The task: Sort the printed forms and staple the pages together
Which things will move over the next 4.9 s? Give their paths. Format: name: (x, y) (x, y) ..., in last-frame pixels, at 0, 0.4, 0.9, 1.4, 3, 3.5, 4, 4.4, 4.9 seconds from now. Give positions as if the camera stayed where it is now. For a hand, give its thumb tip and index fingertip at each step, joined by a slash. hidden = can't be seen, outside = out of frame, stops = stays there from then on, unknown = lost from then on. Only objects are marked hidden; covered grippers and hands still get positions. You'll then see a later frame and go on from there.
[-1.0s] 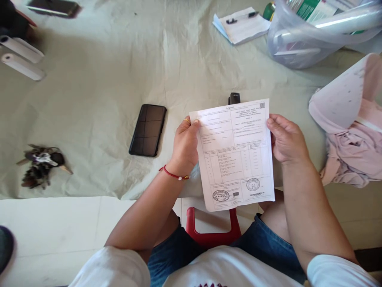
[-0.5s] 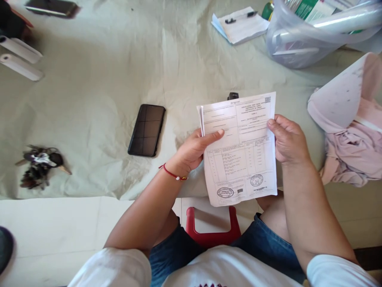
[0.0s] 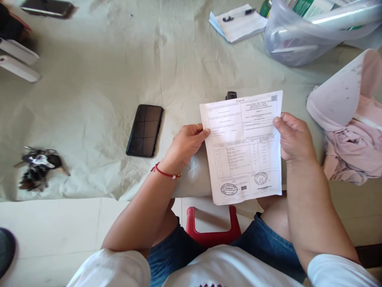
stack of printed forms: (244, 147) (241, 148) (238, 155) (241, 173) (259, 173) (257, 172) stops
left hand: (216, 129)/(216, 135) (210, 131)/(208, 137) (204, 128)/(203, 135) (212, 135)/(207, 145) (222, 135)/(225, 143) (220, 138)/(221, 144) stops
right hand: (268, 117)/(267, 122) (266, 117)/(265, 122) (259, 123)/(258, 127) (264, 125)/(264, 132) (279, 125)/(281, 133) (284, 121)/(281, 113) (278, 134)/(264, 129) (249, 131)/(227, 109) (246, 132)/(224, 116)

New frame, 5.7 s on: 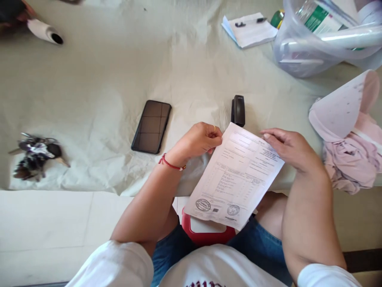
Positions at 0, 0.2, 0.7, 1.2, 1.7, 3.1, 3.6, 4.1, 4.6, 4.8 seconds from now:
stack of printed forms: (234, 176) (229, 166) (238, 136) (236, 120) (240, 120) (238, 118) (239, 118) (245, 117) (248, 115) (250, 115)
left hand: (218, 143)/(221, 147) (210, 132)/(211, 135) (197, 111)/(194, 116) (216, 125)/(218, 121) (218, 127)/(220, 123) (214, 125)/(214, 121) (213, 114)/(214, 116) (212, 115)/(214, 117) (211, 127)/(214, 121) (212, 128)/(214, 122)
right hand: (262, 135)/(258, 135) (270, 149)/(264, 146) (254, 136)/(253, 129) (257, 127)/(262, 122) (262, 129)/(268, 124) (260, 122)/(266, 125) (261, 122)/(265, 125) (269, 123)/(270, 123) (289, 118)/(295, 109) (292, 117)/(297, 106)

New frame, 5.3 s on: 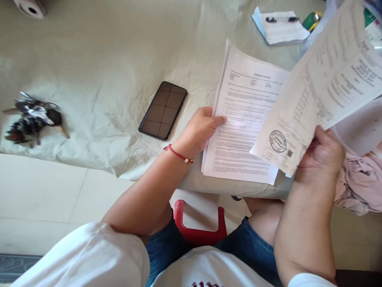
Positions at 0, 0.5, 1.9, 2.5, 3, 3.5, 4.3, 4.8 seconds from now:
stack of printed forms: (269, 116) (273, 110) (271, 120) (267, 120) (273, 114) (278, 108) stops
left hand: (229, 121)/(230, 118) (226, 118)/(227, 113) (230, 107)/(220, 120) (235, 121)/(229, 116) (236, 109)/(226, 117) (236, 110)/(227, 116) (231, 110)/(229, 116) (231, 110)/(228, 116)
right hand: (311, 127)/(318, 115) (302, 127)/(311, 118) (286, 128)/(297, 119) (286, 128)/(295, 121) (298, 128)/(306, 120) (310, 130)/(324, 114) stops

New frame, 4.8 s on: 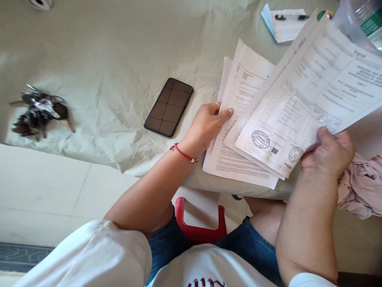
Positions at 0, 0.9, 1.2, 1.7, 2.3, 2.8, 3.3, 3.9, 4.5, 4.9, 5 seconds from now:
stack of printed forms: (284, 109) (283, 110) (284, 108) (276, 111) (276, 111) (281, 111) (280, 111) (269, 121) (266, 121) (266, 126) (268, 125)
right hand: (315, 131)/(330, 116) (315, 131)/(330, 114) (318, 132)/(334, 116) (322, 135)/(343, 118) (324, 133)/(341, 118) (315, 133)/(331, 116) (313, 131)/(327, 117) (295, 130)/(304, 126) (289, 130)/(297, 128) (286, 133)/(294, 125) (286, 134)/(294, 123)

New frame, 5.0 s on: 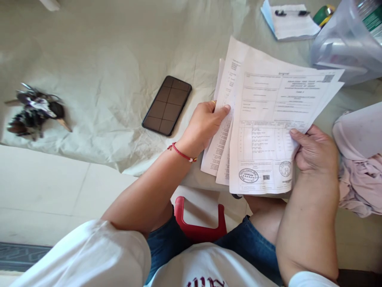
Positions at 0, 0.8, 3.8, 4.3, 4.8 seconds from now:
left hand: (232, 107)/(229, 114) (237, 98)/(228, 112) (226, 109)/(226, 112) (230, 109)/(227, 111) (226, 109)/(227, 113)
right hand: (285, 132)/(294, 121) (293, 132)/(302, 121) unknown

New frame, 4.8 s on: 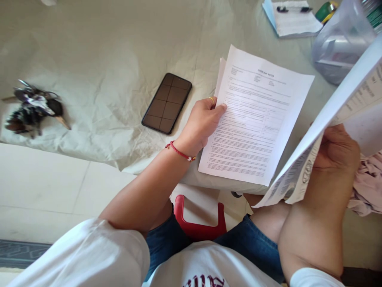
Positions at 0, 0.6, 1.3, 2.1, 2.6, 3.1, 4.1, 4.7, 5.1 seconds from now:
stack of printed forms: (263, 120) (271, 121) (273, 118) (276, 118) (275, 118) (275, 116) (278, 117) (281, 111) (280, 114)
right hand: (314, 127)/(325, 108) (309, 127)/(322, 108) (300, 127)/(305, 118) (297, 124)/(305, 116) (295, 122)/(302, 116) (295, 121)/(303, 117) (307, 117)/(315, 121) (317, 122)/(325, 121) (310, 122)/(319, 118)

